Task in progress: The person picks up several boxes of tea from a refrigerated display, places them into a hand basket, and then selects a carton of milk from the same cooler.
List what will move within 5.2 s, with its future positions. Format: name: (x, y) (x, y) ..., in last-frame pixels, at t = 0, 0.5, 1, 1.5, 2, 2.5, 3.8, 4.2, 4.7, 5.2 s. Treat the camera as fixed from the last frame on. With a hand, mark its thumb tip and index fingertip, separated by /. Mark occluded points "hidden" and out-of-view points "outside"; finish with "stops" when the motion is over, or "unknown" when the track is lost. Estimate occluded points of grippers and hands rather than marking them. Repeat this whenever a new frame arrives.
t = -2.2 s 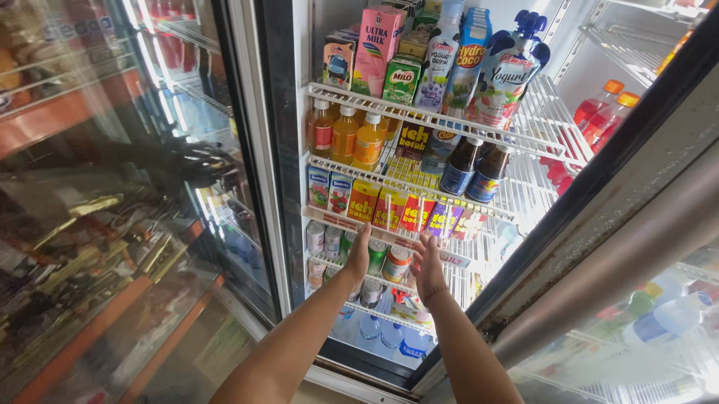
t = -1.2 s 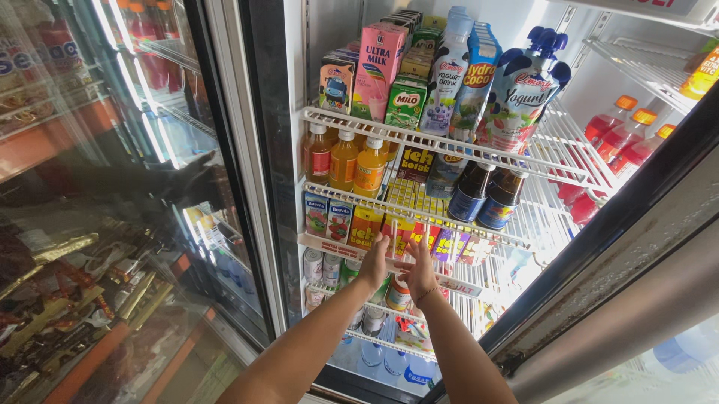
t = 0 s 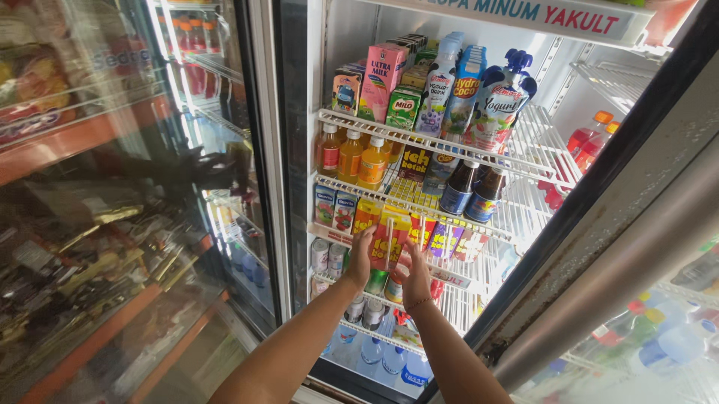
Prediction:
pink-red Teh Kotak tea carton: (389, 244) (397, 282) (391, 339) (346, 376) outside outside outside outside outside outside
left hand: (370, 230)/(379, 221) (375, 260)/(382, 244) (362, 317)/(364, 289) (310, 343)/(324, 319) (223, 390)/(247, 368) outside outside outside outside outside
right hand: (416, 241)/(405, 235) (427, 267)/(407, 258) (425, 317)/(399, 304) (382, 342)/(356, 330) (298, 379)/(275, 368) outside outside outside outside outside

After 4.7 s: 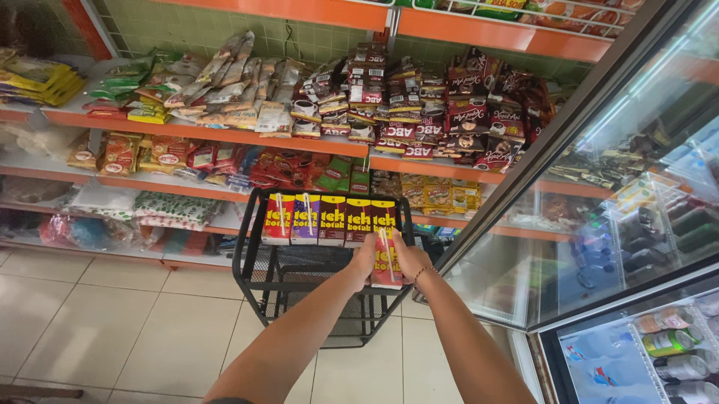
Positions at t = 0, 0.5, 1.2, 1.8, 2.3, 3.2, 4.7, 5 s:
pink-red Teh Kotak tea carton: (386, 257) (386, 257) (389, 256) (389, 258) (389, 257) (384, 260) (395, 257) (394, 244)
left hand: (385, 227)/(368, 247) (383, 229)/(374, 246) (393, 225)/(386, 245) (385, 228)/(379, 248) (378, 228)/(371, 246) (383, 218)/(372, 236) (394, 220)/(380, 230) (382, 216)/(393, 229)
right hand: (381, 228)/(392, 267) (370, 228)/(387, 267) (374, 225)/(384, 259) (384, 228)/(384, 251) (402, 214)/(401, 235) (381, 221)/(376, 235) (406, 217)/(397, 231) (412, 208)/(399, 220)

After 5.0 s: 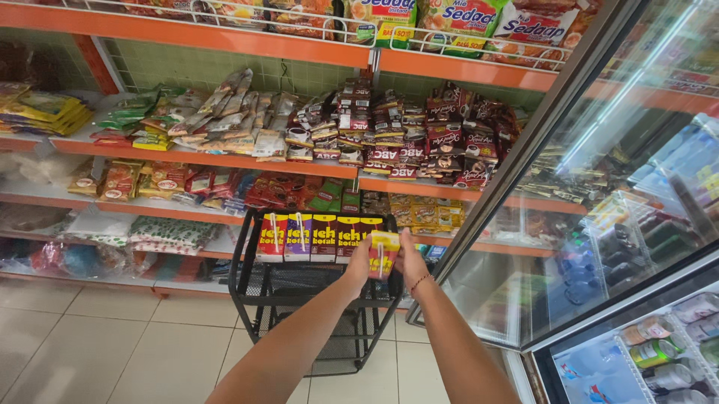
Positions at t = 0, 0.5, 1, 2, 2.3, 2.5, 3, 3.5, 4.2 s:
pink-red Teh Kotak tea carton: (382, 255) (372, 224) (369, 224) stops
left hand: (372, 233)/(383, 246) (364, 213)/(375, 225) (374, 217)/(372, 225) (359, 213)/(367, 225) (360, 216)/(359, 225) (385, 215)/(378, 224) (443, 236)/(444, 228) (527, 260)/(520, 254) (639, 320)/(634, 311)
right hand: (400, 224)/(388, 238) (391, 208)/(389, 213) (382, 218)/(382, 219) (419, 211)/(404, 218) (437, 214)/(421, 220) (458, 218)/(440, 224) (532, 254)/(510, 251) (638, 308)/(606, 300) outside

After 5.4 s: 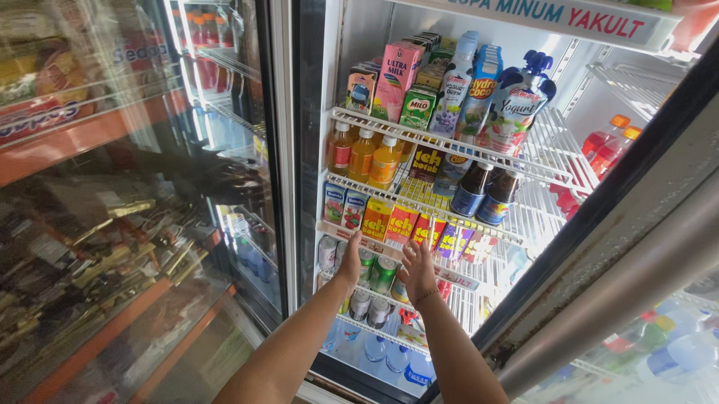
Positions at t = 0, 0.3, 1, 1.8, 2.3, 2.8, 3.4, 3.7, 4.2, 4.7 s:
orange Teh Kotak tea carton: (375, 220) (375, 220) (375, 220) (381, 225) (395, 267) (412, 335) (373, 379) outside outside outside
left hand: (359, 224)/(361, 225) (372, 208)/(359, 214) (375, 204)/(372, 209) (367, 213)/(375, 206) (384, 238)/(384, 235) (385, 296)/(393, 279) (344, 341)/(350, 318) (307, 377)/(319, 345) outside/(212, 392) outside
right hand: (427, 239)/(412, 240) (422, 232)/(407, 235) (414, 221)/(400, 228) (416, 224)/(398, 222) (427, 250)/(405, 245) (441, 296)/(412, 288) (403, 331)/(376, 321) (362, 342)/(337, 336) (269, 388)/(246, 385) outside

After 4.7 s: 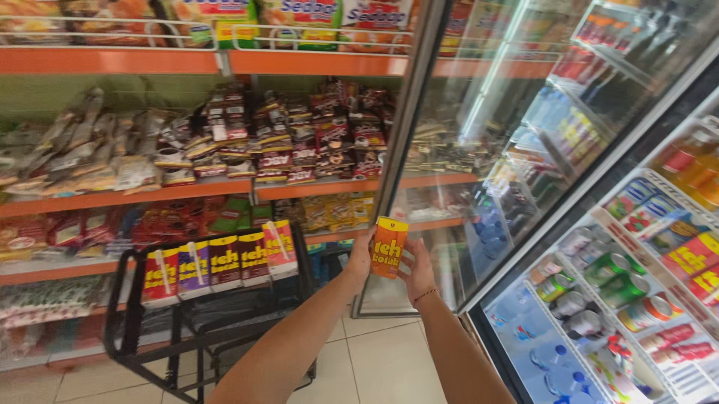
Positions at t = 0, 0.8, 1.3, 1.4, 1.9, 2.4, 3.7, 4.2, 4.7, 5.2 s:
orange Teh Kotak tea carton: (389, 248) (315, 236) (275, 235) (268, 238) (258, 244) (258, 248) (264, 250) (262, 249) (260, 249) (257, 247)
left hand: (378, 228)/(385, 226) (302, 221)/(314, 218) (265, 214)/(264, 224) (261, 216)/(257, 228) (251, 224)/(252, 236) (256, 229)/(257, 244) (260, 235)/(268, 249) (262, 237)/(268, 251) (263, 235)/(263, 253) (258, 231)/(273, 244)
right hand: (421, 236)/(402, 236) (346, 217)/(332, 220) (306, 213)/(298, 219) (299, 212)/(292, 219) (283, 218)/(284, 225) (280, 217)/(278, 235) (291, 223)/(299, 231) (293, 224)/(300, 233) stops

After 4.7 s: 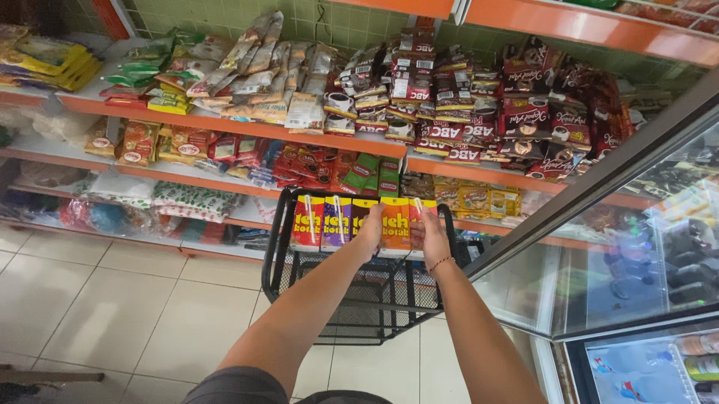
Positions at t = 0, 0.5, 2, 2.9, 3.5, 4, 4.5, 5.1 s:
orange Teh Kotak tea carton: (394, 226) (395, 225) (401, 248) (401, 248) (401, 248) hidden hidden hidden
left hand: (386, 204)/(375, 219) (384, 200)/(389, 213) (452, 214)/(447, 206) (601, 271)/(581, 262) (718, 354)/(698, 335) outside outside outside
right hand: (422, 204)/(419, 212) (421, 208)/(419, 211) (545, 239)/(523, 230) outside/(704, 341) outside outside outside outside

